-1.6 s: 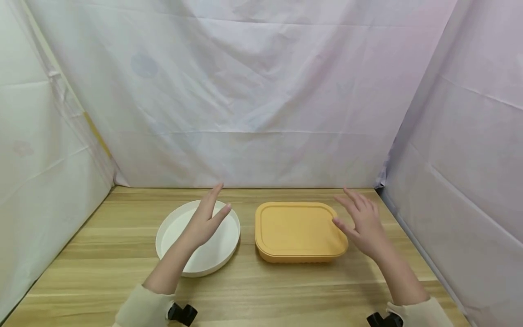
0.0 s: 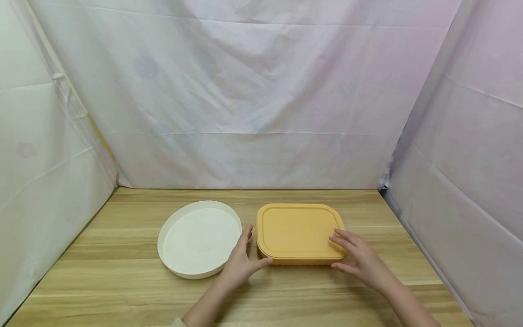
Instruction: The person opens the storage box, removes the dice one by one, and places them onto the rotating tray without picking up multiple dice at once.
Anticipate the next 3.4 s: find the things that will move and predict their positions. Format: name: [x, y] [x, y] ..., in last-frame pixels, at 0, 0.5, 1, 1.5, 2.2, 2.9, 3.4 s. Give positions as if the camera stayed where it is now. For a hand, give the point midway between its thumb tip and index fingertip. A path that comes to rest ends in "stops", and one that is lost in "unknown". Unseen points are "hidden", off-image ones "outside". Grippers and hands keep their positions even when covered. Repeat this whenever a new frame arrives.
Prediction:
yellow plastic box lid: [302, 231] [301, 231] [302, 231] [302, 231] [303, 228] [304, 218] [305, 214]
right hand: [333, 254] [332, 256] [331, 258] [330, 257] [333, 252] [335, 241] [338, 236]

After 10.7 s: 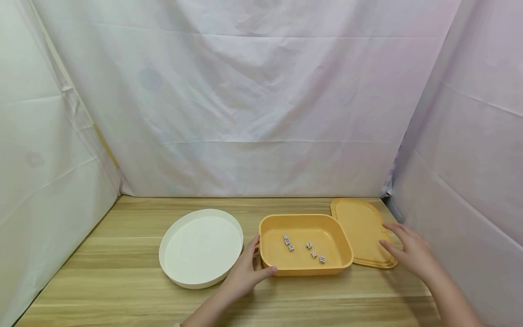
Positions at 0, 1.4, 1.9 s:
left hand: [267, 252] [231, 243] [212, 242]
right hand: [385, 235] [346, 232] [329, 238]

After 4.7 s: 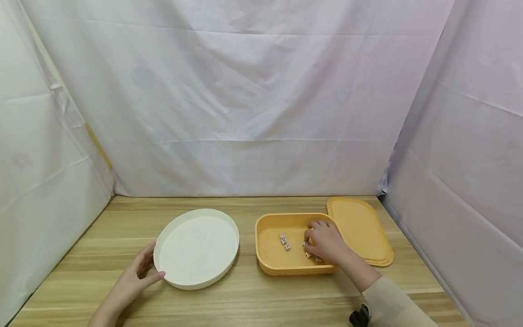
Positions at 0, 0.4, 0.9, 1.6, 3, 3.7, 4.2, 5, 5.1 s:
small white die: [305, 244] [304, 244] [305, 241] [304, 237] [281, 229] [258, 231] [244, 238] [227, 249] [225, 250]
right hand: [306, 248] [306, 248] [306, 245] [306, 240] [282, 232] [259, 235] [246, 240] [228, 251] [226, 252]

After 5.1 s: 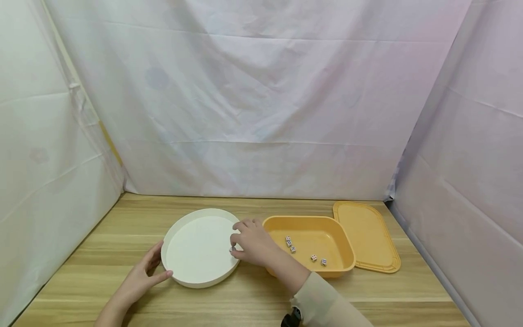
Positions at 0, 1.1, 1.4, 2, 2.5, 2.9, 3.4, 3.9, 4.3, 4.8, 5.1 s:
small white die: [232, 250] [223, 262] stops
right hand: [232, 252] [223, 256] [222, 255] [226, 252] [232, 249] [242, 246] [251, 246] [262, 245] [270, 244] [279, 243] unknown

